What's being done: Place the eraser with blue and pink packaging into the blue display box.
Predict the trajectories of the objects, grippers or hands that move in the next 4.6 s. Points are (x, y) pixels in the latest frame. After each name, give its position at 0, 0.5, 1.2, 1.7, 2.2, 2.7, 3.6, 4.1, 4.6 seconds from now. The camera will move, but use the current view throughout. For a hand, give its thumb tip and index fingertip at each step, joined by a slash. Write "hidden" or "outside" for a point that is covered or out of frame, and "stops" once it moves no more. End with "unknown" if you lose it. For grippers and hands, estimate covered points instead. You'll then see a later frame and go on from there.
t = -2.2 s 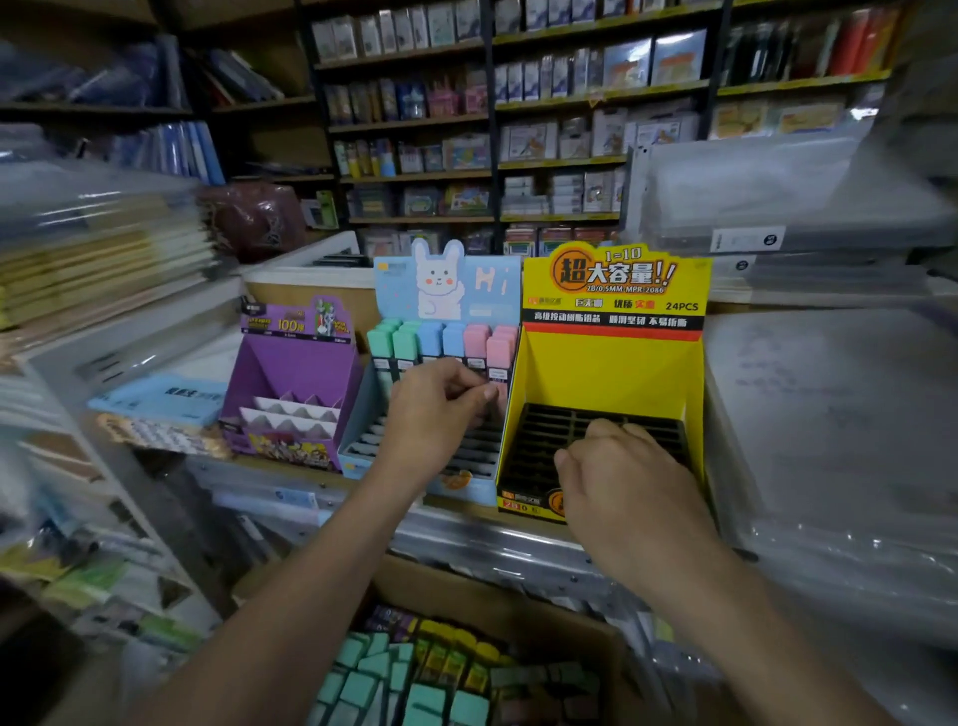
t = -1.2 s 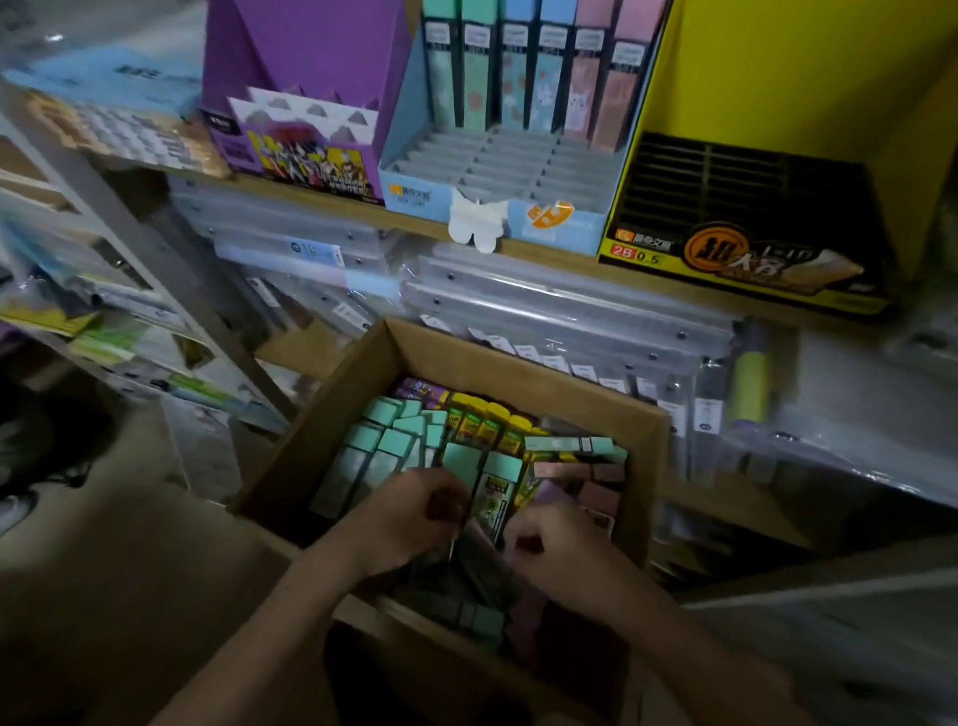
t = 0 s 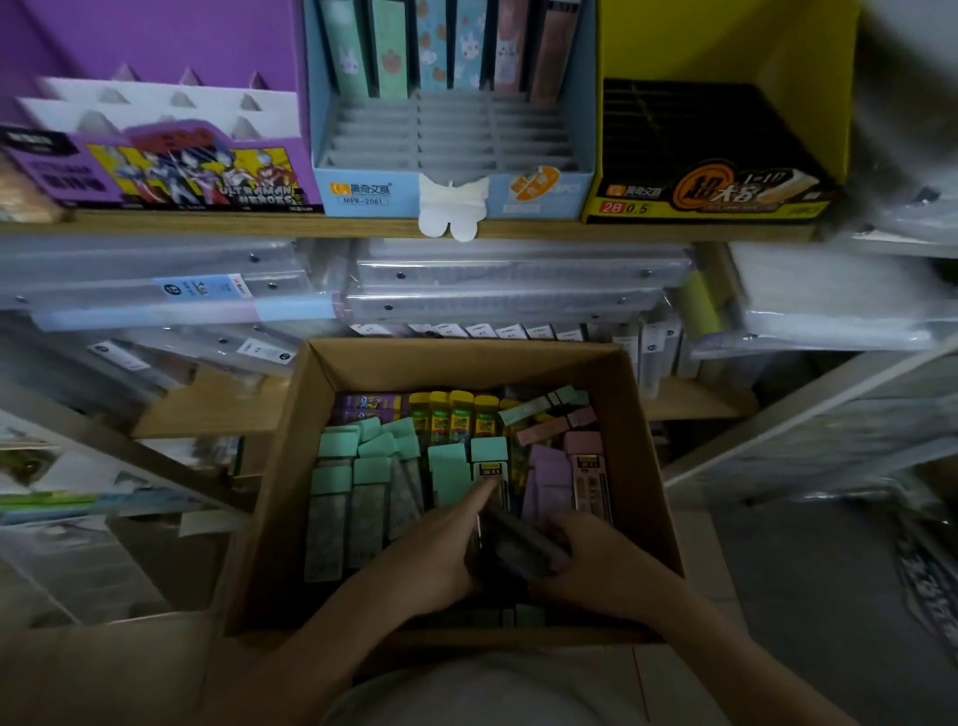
pink-capped slim case: hidden hidden (510, 405) (466, 340) hidden outside outside outside hidden
pink-capped slim case: hidden hidden (497, 409) (471, 333) (367, 162) (330, 43) (355, 15) (377, 21) outside
pink-capped slim case: hidden hidden hidden hidden (332, 127) (304, 13) (329, 13) (350, 25) (390, 16)
pink-capped slim case: (524, 539) (528, 518) (472, 416) (429, 359) (298, 187) (286, 70) (302, 68) (324, 68) (359, 64)
left hand: (498, 579)/(509, 475) (504, 537)/(509, 491) (509, 447)/(515, 437) (481, 361)/(490, 339) (362, 200)/(392, 230) (340, 87)/(383, 157) (377, 106)/(397, 145) (390, 89)/(411, 156) (429, 73)/(447, 149)
right hand: (518, 575)/(527, 545) (532, 543)/(522, 527) (515, 414)/(503, 395) (496, 333)/(513, 319) outside outside outside outside outside

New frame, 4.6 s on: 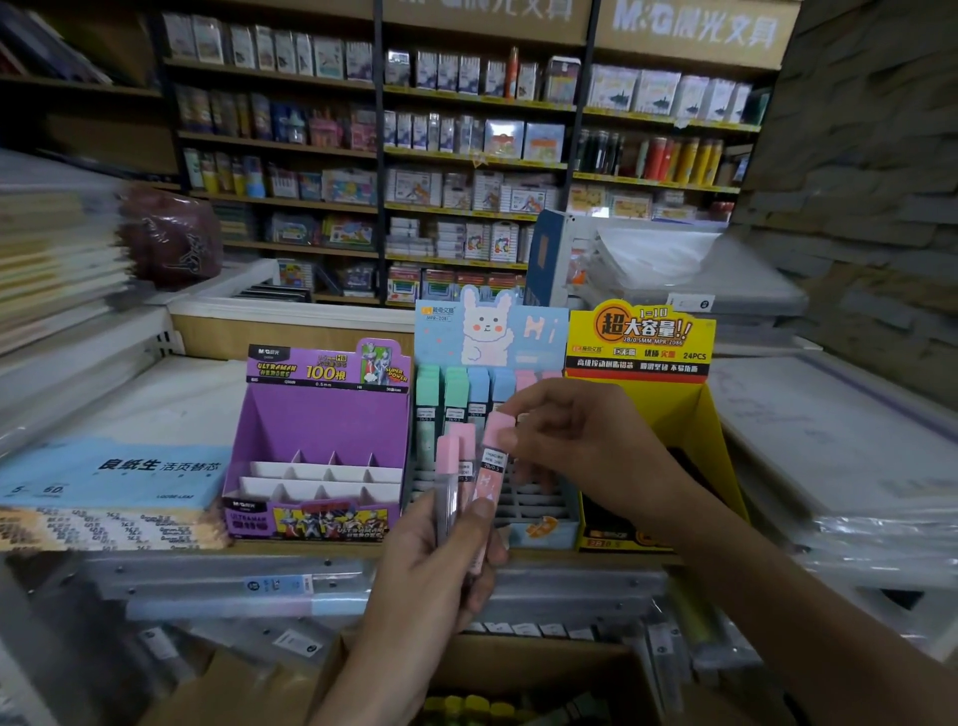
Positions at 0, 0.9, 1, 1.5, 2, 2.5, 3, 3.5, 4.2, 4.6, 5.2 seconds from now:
pink-capped slim case: (489, 479) (557, 422) (556, 421) (552, 423) (555, 431) stops
pink-capped slim case: (464, 466) (452, 467) (454, 465) (465, 472) (481, 478) (491, 478) (538, 414) (532, 427) (519, 420) stops
pink-capped slim case: (446, 486) (429, 490) (429, 488) (431, 489) (441, 494) (446, 500) (424, 509) (425, 503) (442, 473) (463, 445) (509, 424)
left hand: (483, 498)/(488, 524) (458, 499)/(475, 531) (458, 497)/(472, 533) (464, 501)/(467, 502) (479, 510)/(479, 500) (481, 513)/(484, 504) (441, 504)/(453, 539) (437, 505)/(452, 539) (446, 481)/(474, 501) (459, 452)/(499, 462) (525, 424)/(527, 423)
right hand: (501, 437)/(506, 420) (571, 390)/(574, 379) (572, 390)/(574, 380) (561, 403)/(553, 389) (533, 399)/(529, 407) (503, 440)/(509, 432) (553, 376)/(550, 367) (542, 396)/(534, 382) (578, 400)/(575, 395) (642, 483)/(635, 493) (642, 477)/(633, 488)

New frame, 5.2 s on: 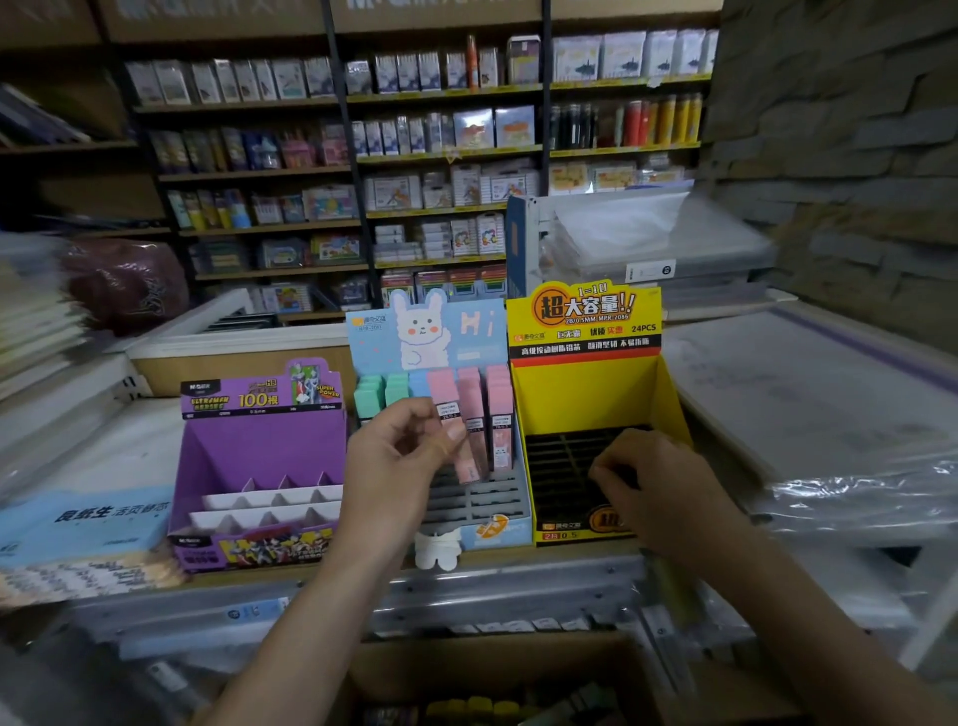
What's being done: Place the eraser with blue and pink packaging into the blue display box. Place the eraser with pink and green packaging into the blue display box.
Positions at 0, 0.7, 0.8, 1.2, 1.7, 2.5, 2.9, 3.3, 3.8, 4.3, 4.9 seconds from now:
pink-capped slim case: (454, 425) (495, 435) stops
left hand: (459, 424)/(460, 423) (498, 443)/(496, 444) (501, 446)/(499, 450) (505, 444)/(494, 459) (493, 556)/(489, 542) outside outside outside outside outside outside
right hand: (598, 461)/(592, 474) (597, 465)/(592, 480) (597, 465)/(592, 480) (598, 464)/(589, 479) (604, 551)/(596, 553) outside outside outside outside outside outside

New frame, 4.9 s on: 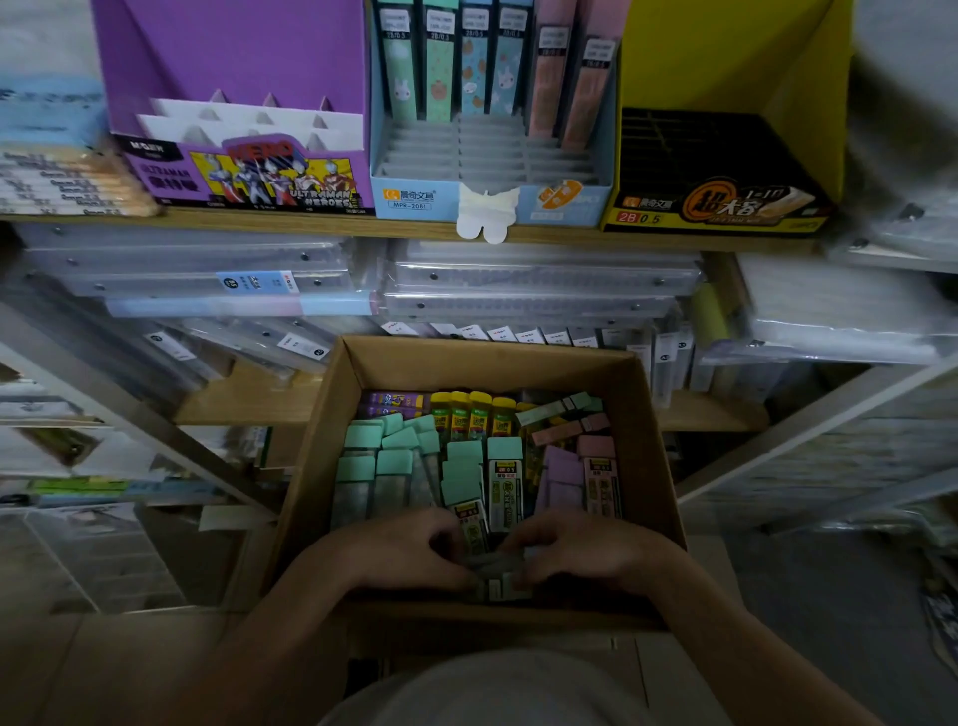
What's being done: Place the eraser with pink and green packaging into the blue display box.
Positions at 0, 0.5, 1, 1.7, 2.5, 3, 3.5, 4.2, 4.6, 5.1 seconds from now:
pink-capped slim case: hidden (508, 574) (517, 529) (535, 440) outside (576, 3) (560, 26) (540, 30) stops
green-capped slim case: hidden (452, 527) (439, 517) (435, 425) (424, 37) (413, 9) (427, 4) (419, 1) outside outside
blue-capped slim case: hidden (457, 493) (444, 480) (447, 373) (383, 88) (381, 78) (392, 73) (390, 68) (383, 44) (277, 62)
blue-capped slim case: hidden hidden (431, 473) (434, 363) (347, 80) (347, 70) (358, 66) (358, 62) (349, 37) (232, 46)
left hand: (478, 577)/(462, 561) (457, 527)/(444, 530) (447, 513)/(436, 511) (442, 433)/(452, 413) (410, 150)/(439, 150) (403, 130)/(428, 138) (416, 127)/(440, 135) (421, 120)/(448, 121) (416, 102)/(454, 119) (287, 103)/(339, 146)
right hand: (510, 572)/(492, 556) (523, 514)/(517, 524) (526, 572)/(503, 551) (574, 432)/(566, 425) outside outside outside outside (486, 36)/(484, 17) outside

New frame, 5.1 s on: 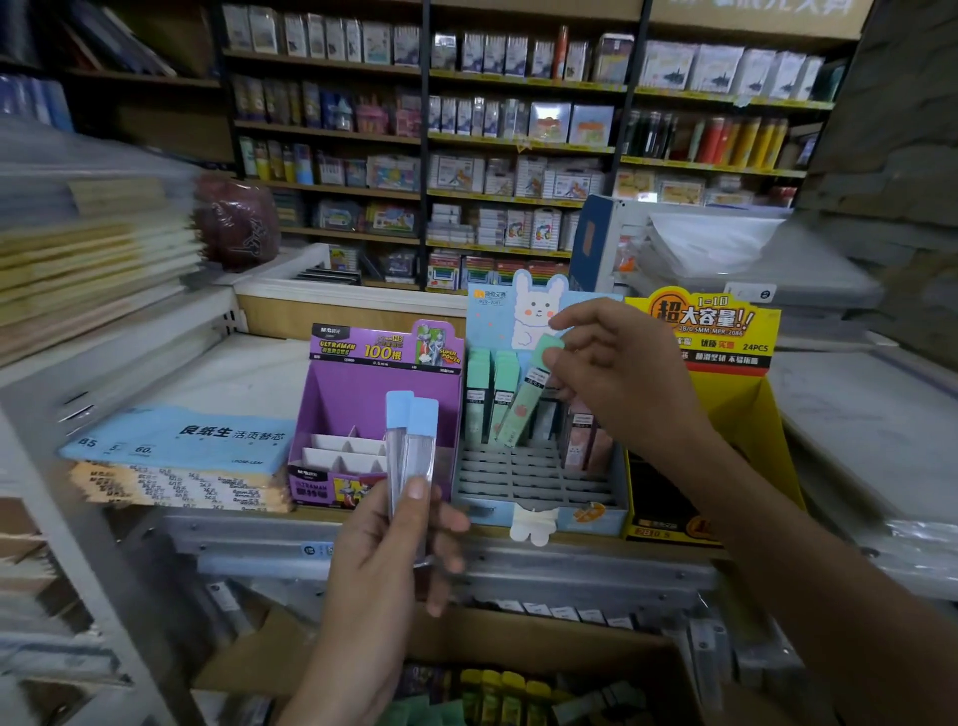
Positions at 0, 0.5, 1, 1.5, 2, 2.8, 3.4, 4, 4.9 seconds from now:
green-capped slim case: (528, 391) (502, 399) (497, 419) (505, 390) stops
blue-capped slim case: (419, 457) (397, 460) (397, 456) (412, 460) (458, 461) (508, 402) (520, 396) (541, 402) (526, 406)
blue-capped slim case: (397, 449) (371, 452) (371, 450) (386, 454) (423, 455) (404, 452) (408, 448) (419, 452) (410, 451)
left hand: (423, 484)/(445, 499) (396, 489)/(421, 479) (398, 489)/(425, 480) (412, 490)/(430, 482) (448, 492)/(467, 490) (411, 483)/(441, 480) stops
right hand: (551, 355)/(554, 334) (514, 368)/(515, 354) (497, 368)/(492, 367) (498, 371)/(489, 364) (469, 417)/(474, 403) (515, 371)/(521, 359) (534, 357)/(524, 350) (563, 362)/(552, 335) (528, 374)/(530, 370)

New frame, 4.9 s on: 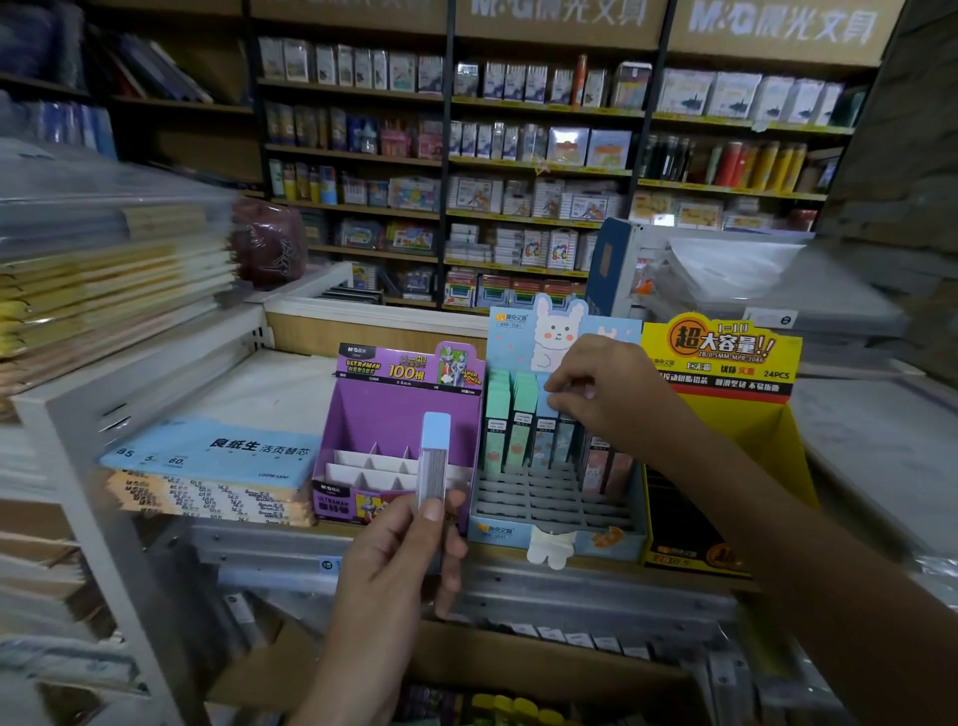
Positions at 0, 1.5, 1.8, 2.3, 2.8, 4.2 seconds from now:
blue-capped slim case: (545, 428) (521, 402) stops
blue-capped slim case: (433, 470) (549, 433) (550, 431) (550, 431) (555, 433) (560, 425)
left hand: (440, 500)/(466, 498) (563, 438)/(568, 437) (562, 437)/(560, 430) (562, 441)/(549, 422) (565, 413)/(576, 385) outside
right hand: (548, 396)/(549, 393) (696, 496)/(686, 499) (696, 496)/(686, 502) (697, 497)/(686, 500) (697, 497)/(686, 501) outside

